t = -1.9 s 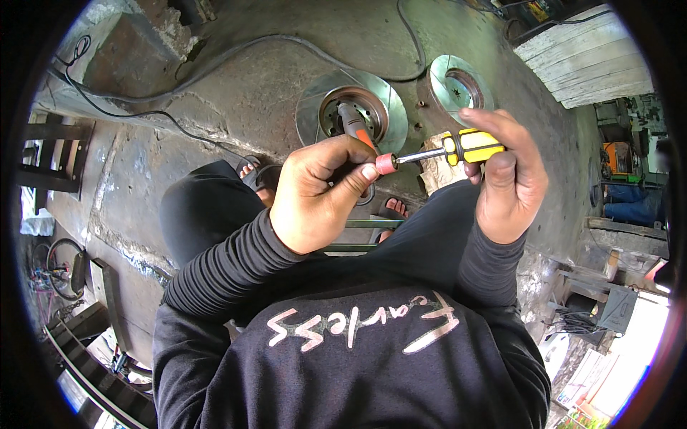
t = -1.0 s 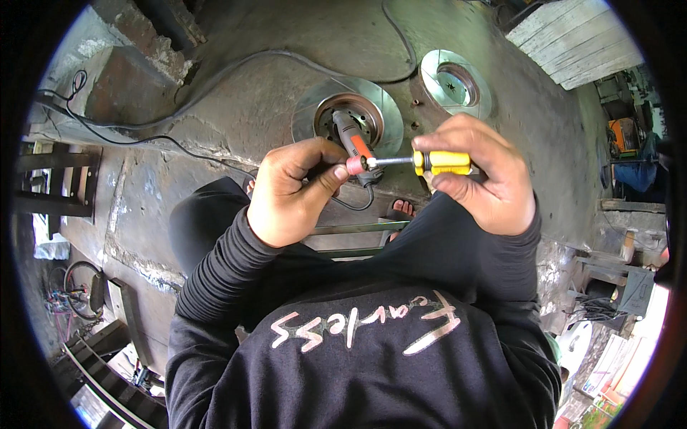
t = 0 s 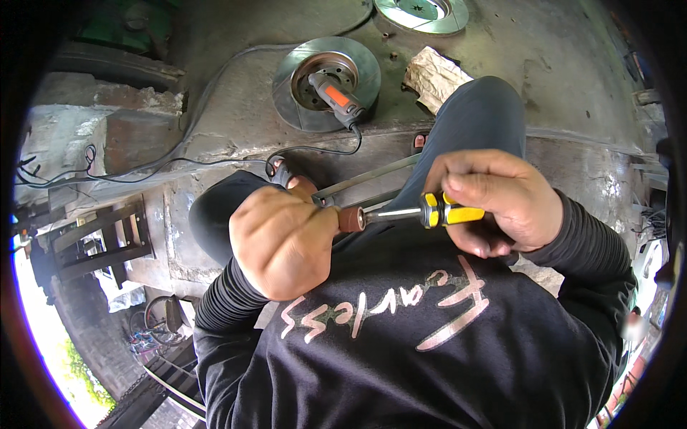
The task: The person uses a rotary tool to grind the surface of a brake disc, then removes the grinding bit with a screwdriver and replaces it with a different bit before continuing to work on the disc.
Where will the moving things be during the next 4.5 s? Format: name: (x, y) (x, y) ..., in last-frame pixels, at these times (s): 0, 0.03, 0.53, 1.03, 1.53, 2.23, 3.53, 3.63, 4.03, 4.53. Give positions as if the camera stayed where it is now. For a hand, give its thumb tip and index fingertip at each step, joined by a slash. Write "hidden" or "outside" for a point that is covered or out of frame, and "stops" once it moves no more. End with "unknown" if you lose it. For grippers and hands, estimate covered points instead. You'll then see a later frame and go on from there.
yellow and black screwdriver: (438, 210) (440, 206) (464, 200) (460, 208) (460, 210) (447, 198) (452, 174) (452, 175) (446, 206) (453, 234)
pink sanding drum bit: (350, 220) (351, 216) (365, 225) (369, 228) (374, 232) (356, 216) (366, 220) (367, 221) (370, 227) (383, 253)
left hand: (334, 213)/(332, 206) (339, 213)/(334, 208) (363, 225)/(358, 227) (368, 229)/(363, 234) (375, 233)/(363, 236) (344, 219)/(338, 206) (365, 215)/(363, 226) (362, 216)/(363, 226) (366, 222)/(365, 236) (386, 256)/(373, 259)
right hand: (447, 180)/(436, 201) (451, 181)/(438, 199) (467, 217)/(465, 208) (459, 226)/(469, 226) (455, 227)/(470, 222) (451, 220)/(435, 177) (456, 198)/(444, 188) (455, 199)/(447, 188) (452, 215)/(472, 215) (459, 239)/(477, 238)

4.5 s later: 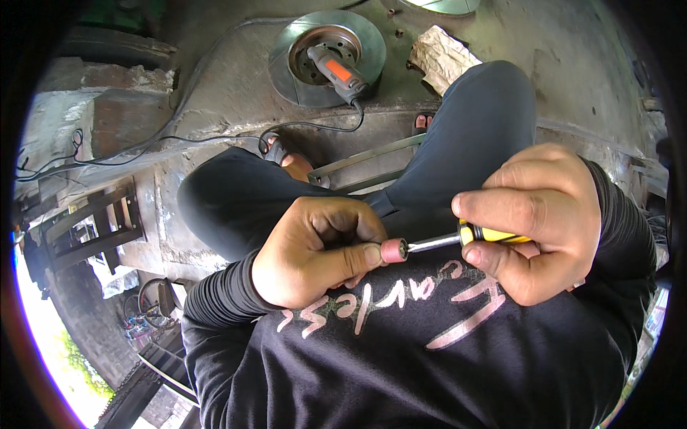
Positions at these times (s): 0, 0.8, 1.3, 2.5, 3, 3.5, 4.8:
yellow and black screwdriver: (472, 233) (473, 247) (467, 257) (480, 220) (479, 224) (495, 236) (500, 229)
pink sanding drum bit: (393, 251) (391, 266) (382, 270) (385, 261) (385, 262) (393, 266) (401, 271)
left hand: (398, 255)/(382, 257) (390, 270)/(379, 264) (370, 270)/(364, 260) (377, 262)/(380, 261) (373, 261)/(379, 265) (383, 266)/(383, 271) (397, 273)/(393, 277)
right hand: (478, 238)/(499, 240) (463, 265)/(473, 258) (460, 274)/(466, 242) (460, 244)/(472, 254) (460, 249)/(472, 254) (475, 259)/(473, 267) (457, 262)/(449, 249)

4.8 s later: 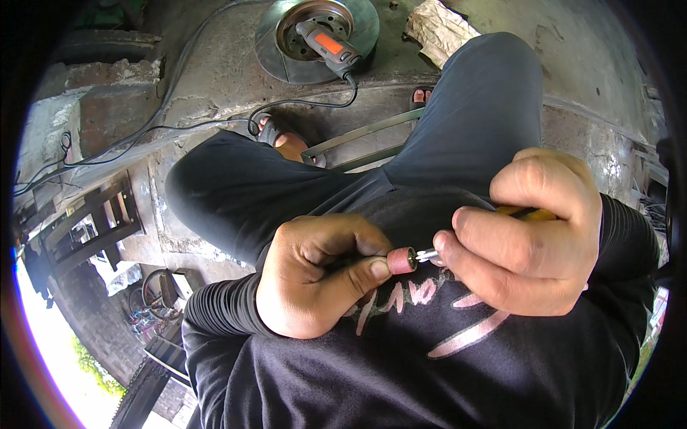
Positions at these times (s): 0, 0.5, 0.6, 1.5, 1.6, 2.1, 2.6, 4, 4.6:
yellow and black screwdriver: (513, 214) (419, 243) (415, 240) outside outside outside outside stops
pink sanding drum bit: (401, 261) (387, 253) (384, 251) (284, 23) (282, 24) (269, 22) (212, 42) (262, 11) (262, 14)
grey and orange corded rotary tool: (328, 46) (328, 46) (328, 46) (328, 46) (328, 46) (328, 46) (267, 27) (304, 40) (306, 44)
left hand: (397, 264)/(393, 267) (379, 254)/(372, 249) (374, 250)/(365, 245) (279, 25)/(279, 33) (279, 29)/(277, 32) (270, 24)/(264, 31) (216, 47)/(219, 47) (268, 16)/(262, 1) (268, 19)/(262, 3)
right hand: (464, 250)/(457, 237) (444, 237)/(447, 217) (441, 237)/(445, 213) outside (395, 0)/outside (385, 2)/outside (317, 50)/(324, 14) (319, 89)/(303, 37) (314, 88)/(298, 40)

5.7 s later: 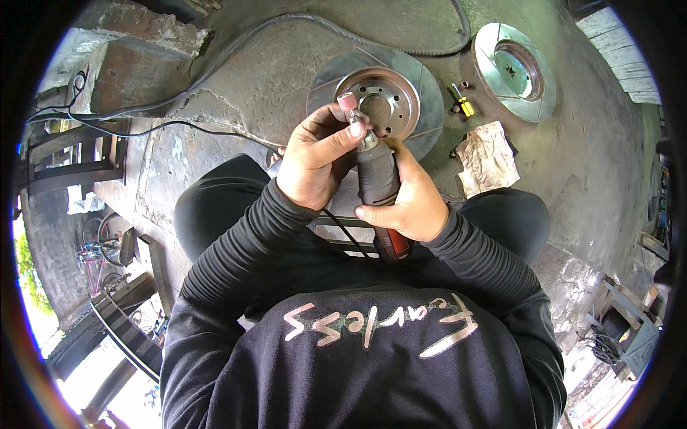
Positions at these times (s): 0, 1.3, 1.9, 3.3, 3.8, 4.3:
left hand: (352, 124)/(361, 114) (346, 115)/(358, 100) (340, 109)/(345, 99) (347, 116)/(360, 108) (343, 115)/(358, 102) (351, 129)/(359, 125)
right hand: (358, 210)/(367, 141) (360, 211)/(367, 135) (357, 215)/(364, 138) (360, 210)/(365, 136) (361, 212)/(366, 133) (364, 224)/(363, 144)

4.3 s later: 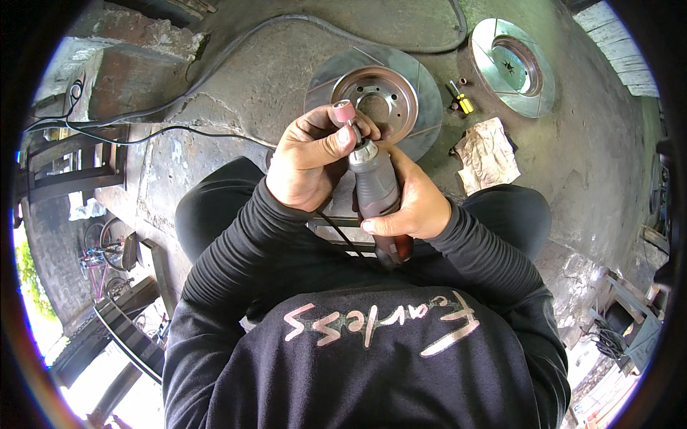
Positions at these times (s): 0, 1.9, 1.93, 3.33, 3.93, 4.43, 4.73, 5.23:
pink sanding drum bit: (343, 112) (439, 162) (438, 175) (403, 113) (377, 111) (414, 48) (426, 59) (400, 76)
grey and orange corded rotary tool: (379, 199) (372, 232) (369, 237) (357, 209) (340, 193) (353, 94) (379, 90) (368, 107)
left hand: (347, 131)/(355, 126) (357, 304)/(395, 245) (348, 310)/(393, 254) (345, 287)/(359, 249) (357, 237)/(361, 184) (367, 117)/(355, 71) (385, 108)/(383, 70) (360, 121)/(356, 78)
right hand: (363, 225)/(361, 144) (448, 196)/(370, 153) (445, 209)/(365, 164) (345, 295)/(342, 147) (402, 201)/(367, 138) (526, 261)/(555, 240) (505, 237)/(524, 221) (527, 256)/(535, 246)

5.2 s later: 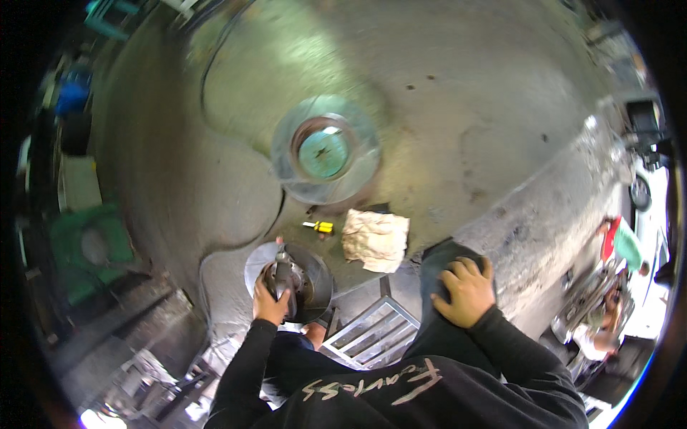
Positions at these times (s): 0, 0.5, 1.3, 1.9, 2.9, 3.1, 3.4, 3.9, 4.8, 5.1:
left hand: (287, 294)/(262, 274) (240, 372)/(225, 348) unknown
right hand: (436, 297)/(444, 278) (510, 280)/(502, 267) (641, 166)/(637, 167) unknown

